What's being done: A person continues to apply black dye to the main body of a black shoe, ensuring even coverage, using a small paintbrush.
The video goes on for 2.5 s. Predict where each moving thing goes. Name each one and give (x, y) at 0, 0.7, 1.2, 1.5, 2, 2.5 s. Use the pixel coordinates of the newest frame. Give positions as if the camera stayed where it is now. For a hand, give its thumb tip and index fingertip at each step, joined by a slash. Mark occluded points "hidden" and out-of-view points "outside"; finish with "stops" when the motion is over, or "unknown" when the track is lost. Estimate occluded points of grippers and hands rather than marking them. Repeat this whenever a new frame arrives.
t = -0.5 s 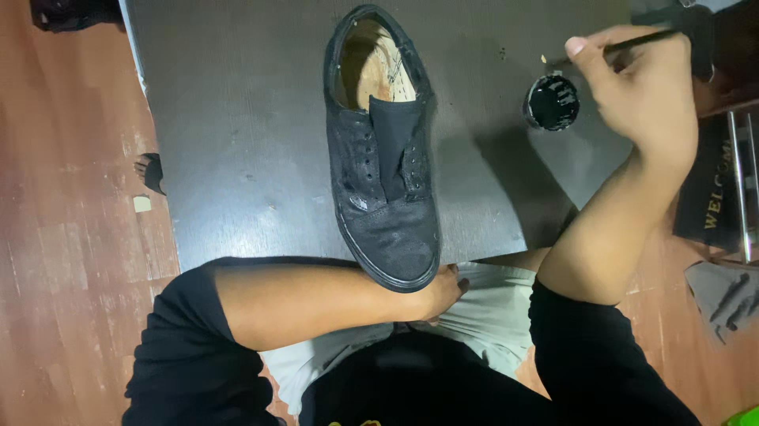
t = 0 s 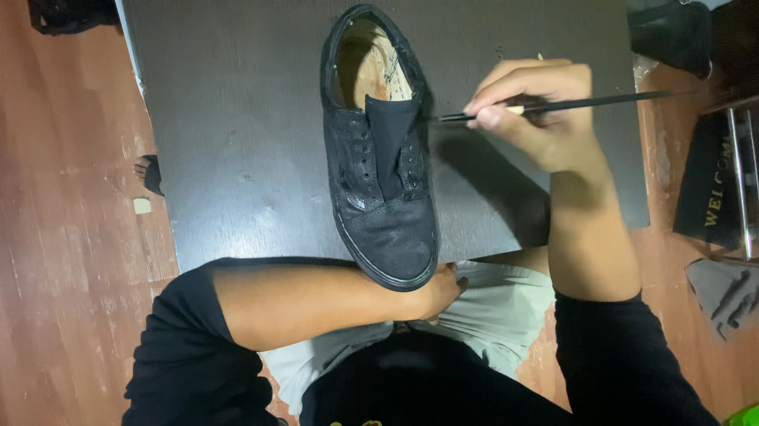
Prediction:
thin black paintbrush: (553, 106) (550, 107) (550, 104) (542, 120) (540, 121) (538, 126)
right hand: (474, 109)/(469, 114) (462, 101)/(454, 99) (466, 94)/(458, 90) (449, 136)/(441, 135) (448, 143)/(439, 143) (447, 156)/(439, 154)

